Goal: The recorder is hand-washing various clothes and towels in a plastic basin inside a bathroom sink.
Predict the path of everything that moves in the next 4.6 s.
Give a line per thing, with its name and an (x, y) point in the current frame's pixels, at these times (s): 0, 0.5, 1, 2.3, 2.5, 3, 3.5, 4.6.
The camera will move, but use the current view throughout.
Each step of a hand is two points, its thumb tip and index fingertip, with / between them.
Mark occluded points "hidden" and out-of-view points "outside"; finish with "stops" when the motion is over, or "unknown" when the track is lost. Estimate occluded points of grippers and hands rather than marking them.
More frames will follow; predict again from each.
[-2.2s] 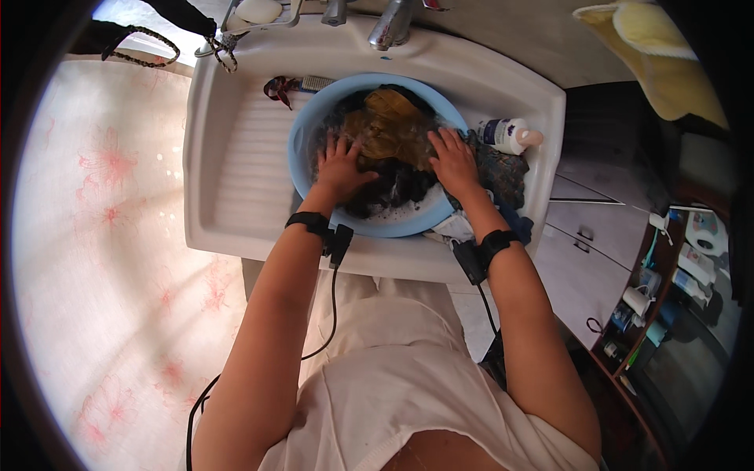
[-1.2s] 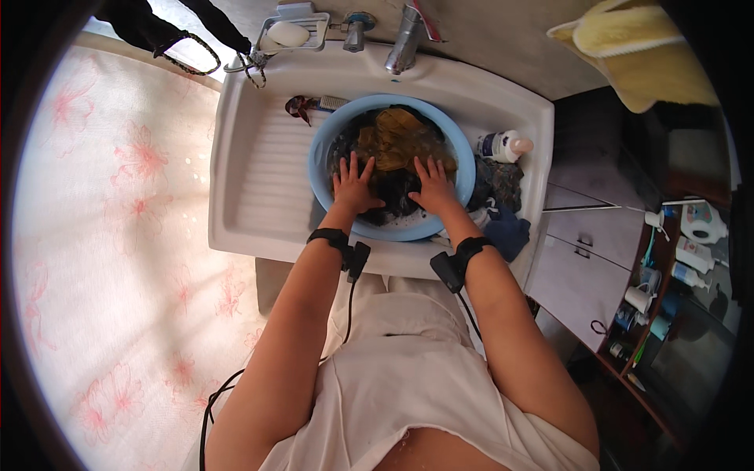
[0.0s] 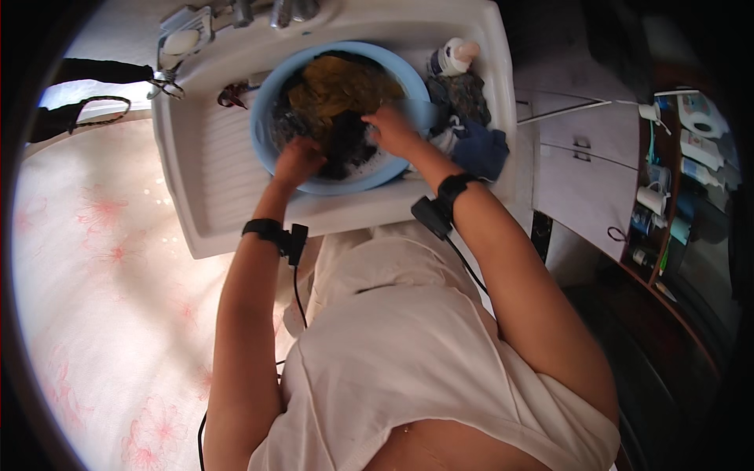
mustard-brown garment: (336, 89) (345, 93) (342, 94) (344, 90) (346, 89) (328, 89) (349, 95) (334, 109)
left hand: (321, 166)/(316, 143) (319, 155)/(315, 136) (313, 115)/(321, 103) (338, 161)/(330, 112) (337, 154)/(331, 113) (306, 136)/(300, 124) (320, 75)/(332, 79) (332, 143)/(315, 113)
right hand: (372, 138)/(362, 116) (388, 144)/(366, 128) (366, 110)/(365, 115) (363, 134)/(368, 101) (365, 129)/(371, 101) (370, 109)/(368, 98) (342, 84)/(318, 92) (342, 121)/(331, 92)

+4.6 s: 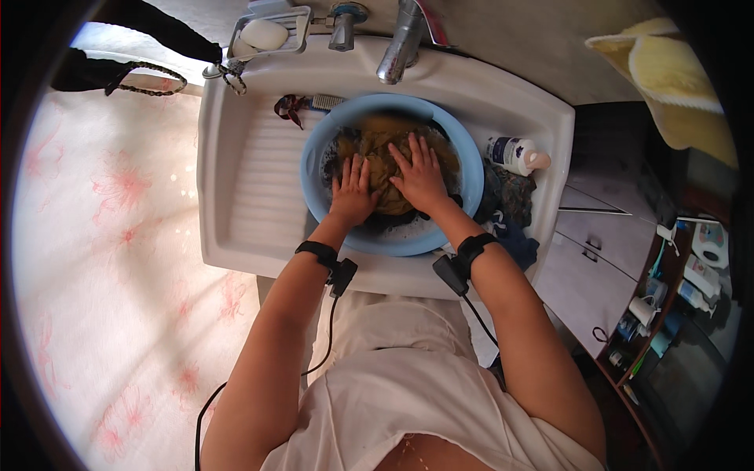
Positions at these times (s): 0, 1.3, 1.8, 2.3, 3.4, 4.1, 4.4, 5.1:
mustard-brown garment: (386, 159) (406, 172) (392, 169) (408, 176) (412, 186) (396, 193) (386, 190) (389, 186)
left hand: (374, 193)/(367, 157) (394, 156)/(398, 151) (397, 154)/(386, 154) (416, 154)/(402, 160) (445, 182)/(448, 185) (403, 155)/(393, 172) (368, 133)/(398, 144) (372, 135)/(366, 131)
right hand: (392, 177)/(392, 145) (436, 170)/(412, 175) (411, 153)/(388, 156) (425, 161)/(405, 164) (442, 155)/(413, 160) (413, 154)/(397, 159) (392, 189)/(382, 178) (420, 155)/(404, 154)

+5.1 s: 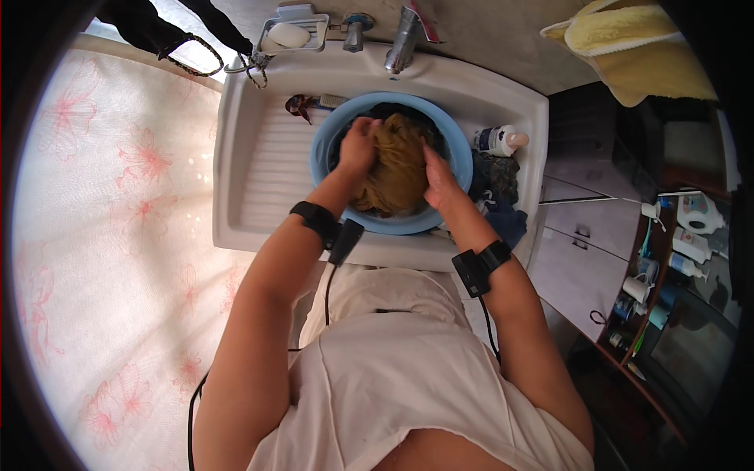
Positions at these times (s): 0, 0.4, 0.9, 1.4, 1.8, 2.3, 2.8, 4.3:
mustard-brown garment: (394, 168) (392, 165) (394, 163) (382, 176) (372, 176) (378, 178) (390, 175) (386, 138)
left hand: (379, 124)/(373, 122) (343, 144)/(339, 136) (388, 161)/(385, 168) (373, 199)/(359, 198) (344, 214)/(336, 187) (341, 181)/(336, 173) (355, 153)/(352, 146) (290, 92)/(293, 78)
right hand: (421, 139)/(406, 141) (457, 140)/(451, 132) (396, 209)/(387, 192) (428, 147)/(428, 149) (413, 170)/(419, 147) (412, 178)/(416, 167) (424, 192)/(434, 168) (538, 86)/(540, 92)

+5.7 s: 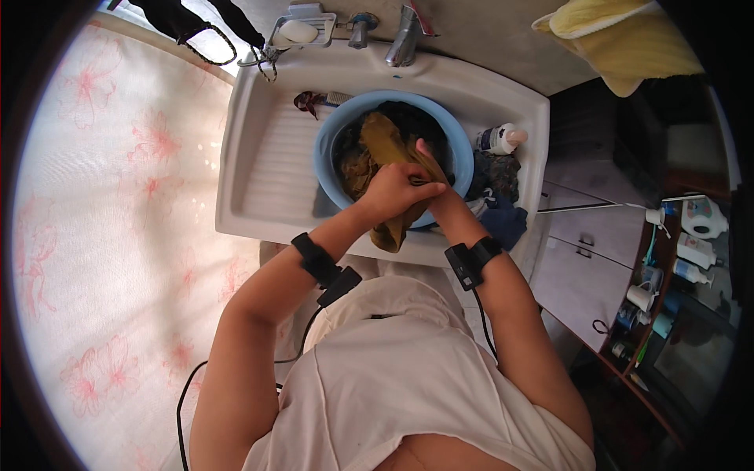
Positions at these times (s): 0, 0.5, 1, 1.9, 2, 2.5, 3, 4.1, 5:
mustard-brown garment: (382, 165) (375, 167) (360, 158) (361, 169) (362, 168) (367, 165) (376, 155) (379, 157) (379, 169)
left hand: (436, 187)/(425, 180) (419, 152)/(409, 157) (304, 156)/(296, 158) (371, 186)/(373, 144) (370, 184)/(373, 143) (342, 157)/(352, 135) (394, 152)/(384, 151) (362, 176)/(355, 171) (358, 154)/(361, 150)
right hand: (421, 142)/(392, 145) (408, 140)/(385, 134) (401, 160)/(403, 160) (391, 147)/(390, 136) (394, 147)/(393, 138) (419, 150)/(418, 149) (394, 137)/(375, 140) (420, 141)/(422, 150) (427, 164)/(428, 158)

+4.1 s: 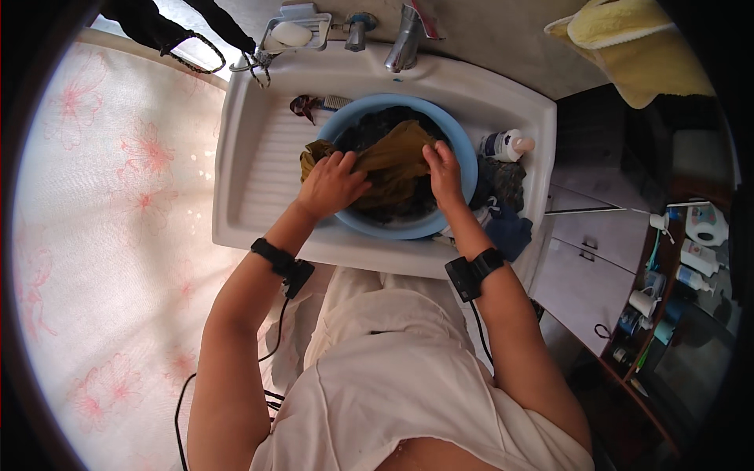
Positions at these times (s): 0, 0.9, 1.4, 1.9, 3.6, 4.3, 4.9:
mustard-brown garment: (382, 165) (381, 176) (374, 175) (355, 174) (365, 169) (362, 162) (368, 153)
left hand: (364, 185)/(356, 180) (359, 160)/(363, 155) (378, 151)/(385, 149) (400, 137)/(385, 149) (340, 147)/(353, 154) (320, 142)/(336, 155) (320, 145)/(335, 159)
right hand: (424, 148)/(426, 157) (432, 172)/(433, 165) (421, 154)/(407, 160) (401, 154)/(384, 154) (394, 159)/(397, 141) (431, 111)/(424, 106) (414, 91)/(420, 92)

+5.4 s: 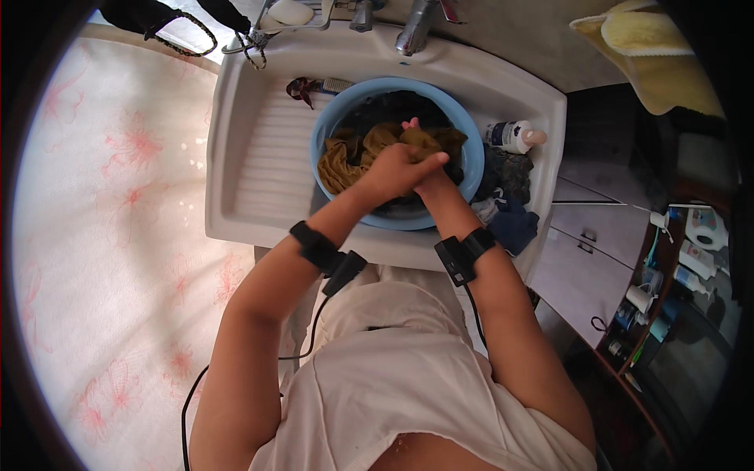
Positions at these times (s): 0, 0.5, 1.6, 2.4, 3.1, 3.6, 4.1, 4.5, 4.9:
mustard-brown garment: (371, 153) (378, 156) (387, 164) (382, 158) (390, 158) (381, 154) (383, 159) (391, 140) (385, 154)
left hand: (437, 158)/(433, 163) (446, 149)/(423, 156) (394, 147)/(381, 123) (377, 123)/(370, 125) (356, 161)/(356, 153) (453, 149)/(455, 154) (457, 161)/(433, 162) (386, 113)/(354, 109) (396, 140)/(371, 127)
right hand: (423, 124)/(403, 124) (412, 151)/(400, 152) (418, 149)/(420, 129) (413, 156)/(418, 141) (464, 128)/(457, 124) (440, 140)/(423, 137) (421, 136)/(404, 138) (436, 121)/(432, 115) (415, 145)/(422, 129)

